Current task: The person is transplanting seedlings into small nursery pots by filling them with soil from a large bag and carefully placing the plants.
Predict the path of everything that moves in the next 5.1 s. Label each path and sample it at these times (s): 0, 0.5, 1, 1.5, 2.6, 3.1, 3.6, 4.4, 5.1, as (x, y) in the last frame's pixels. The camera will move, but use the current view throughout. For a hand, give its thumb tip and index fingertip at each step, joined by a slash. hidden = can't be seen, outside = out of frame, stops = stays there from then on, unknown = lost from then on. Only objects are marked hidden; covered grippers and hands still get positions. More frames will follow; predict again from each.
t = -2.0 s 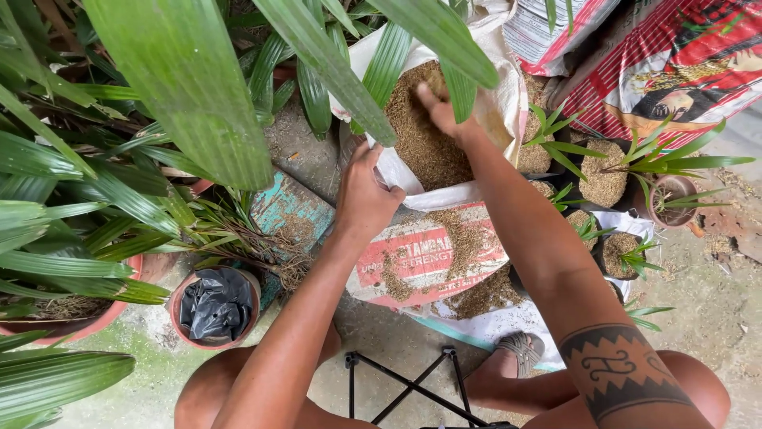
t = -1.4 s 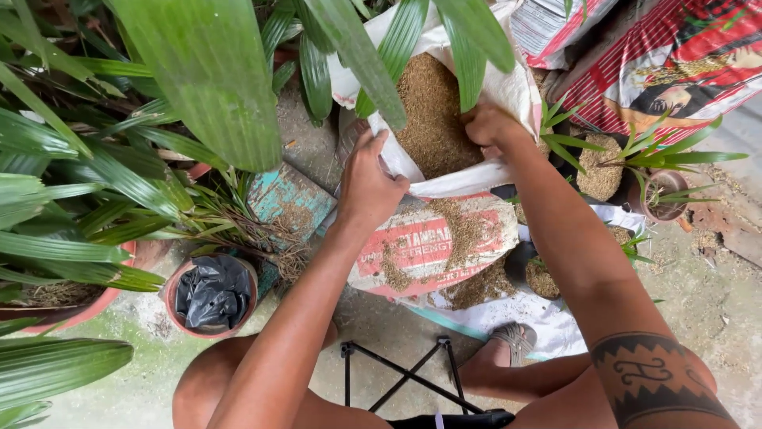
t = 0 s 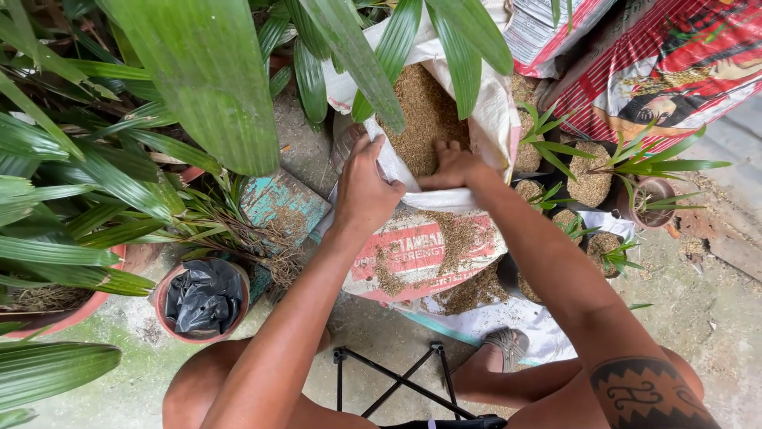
right hand: (403, 179)/(438, 144) (431, 149)/(447, 141) (386, 147)/(387, 136) (402, 110)/(400, 111) (423, 101)/(449, 85) (407, 159)/(436, 145) (403, 101)/(405, 91) (421, 113)/(437, 112) (423, 151)/(445, 149)

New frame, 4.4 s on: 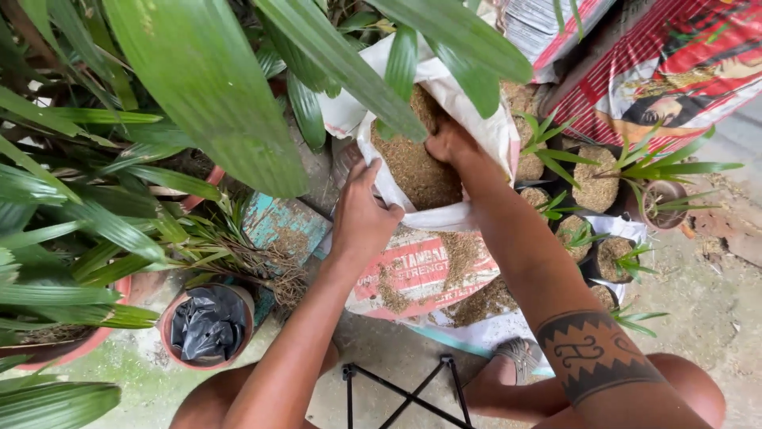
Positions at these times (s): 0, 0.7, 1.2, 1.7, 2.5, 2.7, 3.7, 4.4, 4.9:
right hand: (418, 126)/(435, 123) (422, 165)/(444, 161) (394, 116)/(413, 96) (427, 162)/(430, 148) (396, 161)/(407, 155) (412, 133)/(415, 102) (433, 128)/(433, 125) (437, 211)/(439, 186) (431, 141)/(444, 151)

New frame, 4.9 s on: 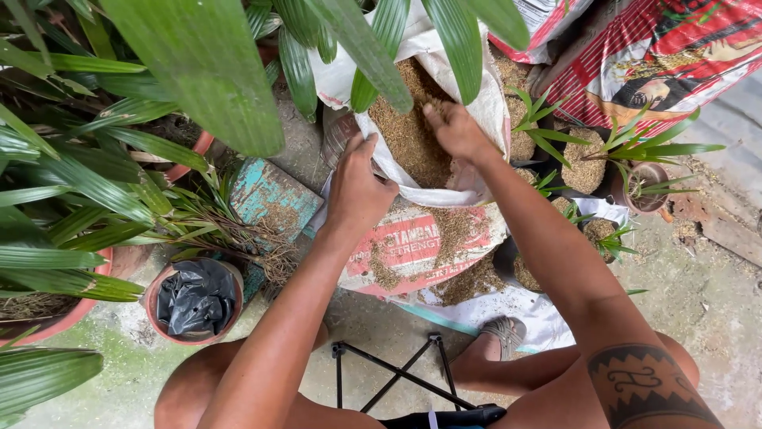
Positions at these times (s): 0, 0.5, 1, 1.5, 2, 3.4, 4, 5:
white woven sack of soil mix: (417, 119) (414, 126) (417, 126) (416, 125) (419, 121) (426, 127) (401, 120) (405, 118)
left hand: (389, 184)/(373, 136) (392, 183)/(369, 131) (384, 188)/(367, 137) (390, 189)/(372, 140) (387, 186)/(371, 138) (381, 151)/(356, 144) (323, 123)/(322, 132) (337, 111)/(321, 142)
right hand: (425, 118)/(438, 129) (427, 92)/(428, 85) (420, 135)/(440, 140) (408, 152)/(429, 152) (396, 155)/(422, 152) (368, 116)/(375, 95) (435, 129)/(429, 110) (398, 96)/(403, 87)

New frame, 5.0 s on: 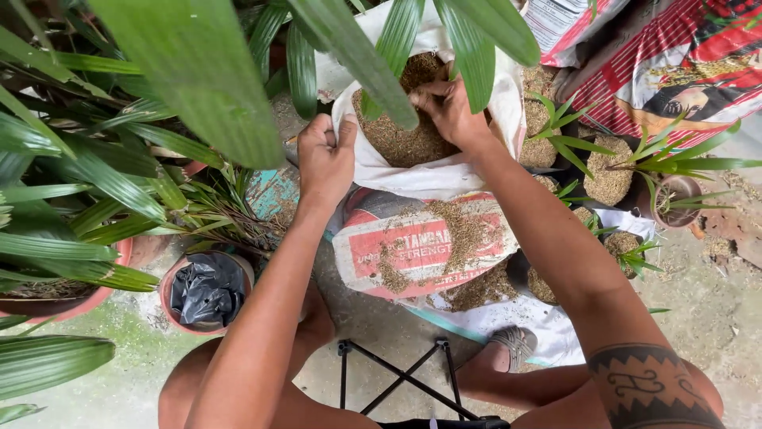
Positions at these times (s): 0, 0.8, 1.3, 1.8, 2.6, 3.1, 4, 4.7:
white woven sack of soil mix: (419, 126) (435, 122) (432, 130) (428, 132) (432, 128) stops
left hand: (351, 117)/(334, 148) (358, 127)/(353, 145) (364, 134)/(360, 153) (366, 130)/(357, 149) (367, 132)/(357, 150) (362, 142)/(358, 153) (366, 138)/(360, 150) (366, 145)/(363, 154)
right hand: (415, 102)/(420, 93) (379, 149)/(372, 139) (420, 134)/(425, 127) (448, 72)/(442, 83) (376, 141)/(406, 78) (415, 128)/(420, 112) (409, 89)/(407, 71) (408, 151)/(400, 157)

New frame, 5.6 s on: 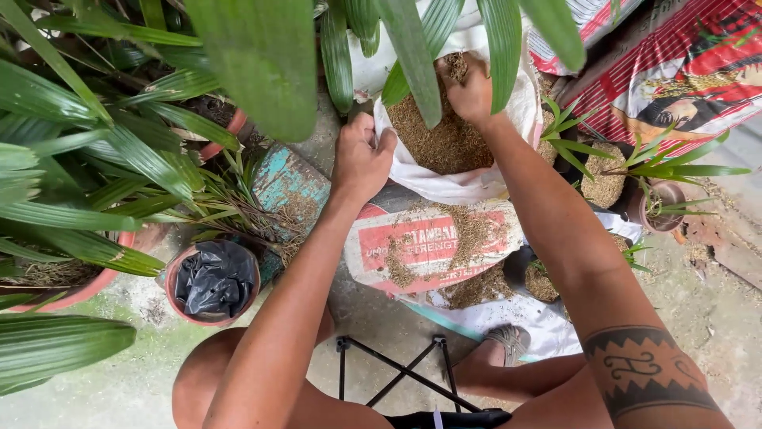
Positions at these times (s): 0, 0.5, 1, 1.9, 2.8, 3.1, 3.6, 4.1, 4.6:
left hand: (390, 130)/(383, 143) (391, 135)/(385, 145) (394, 133)/(384, 144) (390, 138)/(372, 151) (392, 132)/(386, 138) (393, 117)/(392, 125) (481, 187)/(457, 191) (448, 178)/(441, 188) (450, 166)/(427, 183)
right hand: (441, 73)/(463, 54) (461, 142)/(459, 140) (437, 111)/(435, 87) (423, 107)/(479, 62) (415, 71)/(446, 66) (403, 130)/(444, 99) (425, 139)/(453, 146) (426, 108)/(449, 107) (403, 116)/(407, 90)

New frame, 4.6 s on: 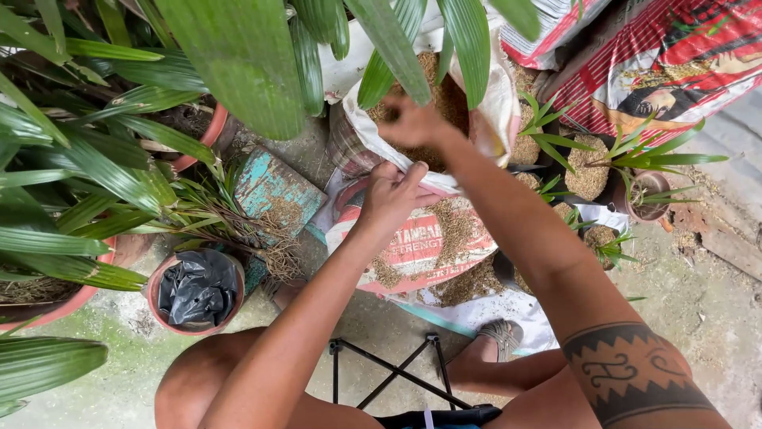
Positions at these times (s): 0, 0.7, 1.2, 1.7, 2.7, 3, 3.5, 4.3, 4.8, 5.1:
white woven sack of soil mix: (424, 113) (425, 120) (421, 123) (417, 122) (419, 123) (421, 127) (413, 123) (416, 149) stops
black plastic nursery bag: (198, 288) (198, 288) (198, 288) (198, 288) (198, 288) (198, 288) (198, 288) (198, 288) (192, 289) (181, 321)
left hand: (426, 165)/(404, 184) (430, 175)/(415, 191) (430, 177)/(424, 191) (431, 183)/(432, 189) (432, 179)/(419, 193) (432, 179)/(419, 196) (433, 176)/(426, 186) (221, 230)/(199, 211) (205, 229)/(202, 242) (164, 289)/(152, 291)
right hand: (380, 117)/(384, 91) (435, 85)/(436, 64) (434, 106)/(439, 116) (435, 146)/(435, 139) (435, 131)/(436, 133) (444, 104)/(442, 98) (432, 106)/(435, 90) (462, 276)/(465, 255) (442, 332)/(438, 317) (441, 341)/(437, 326)

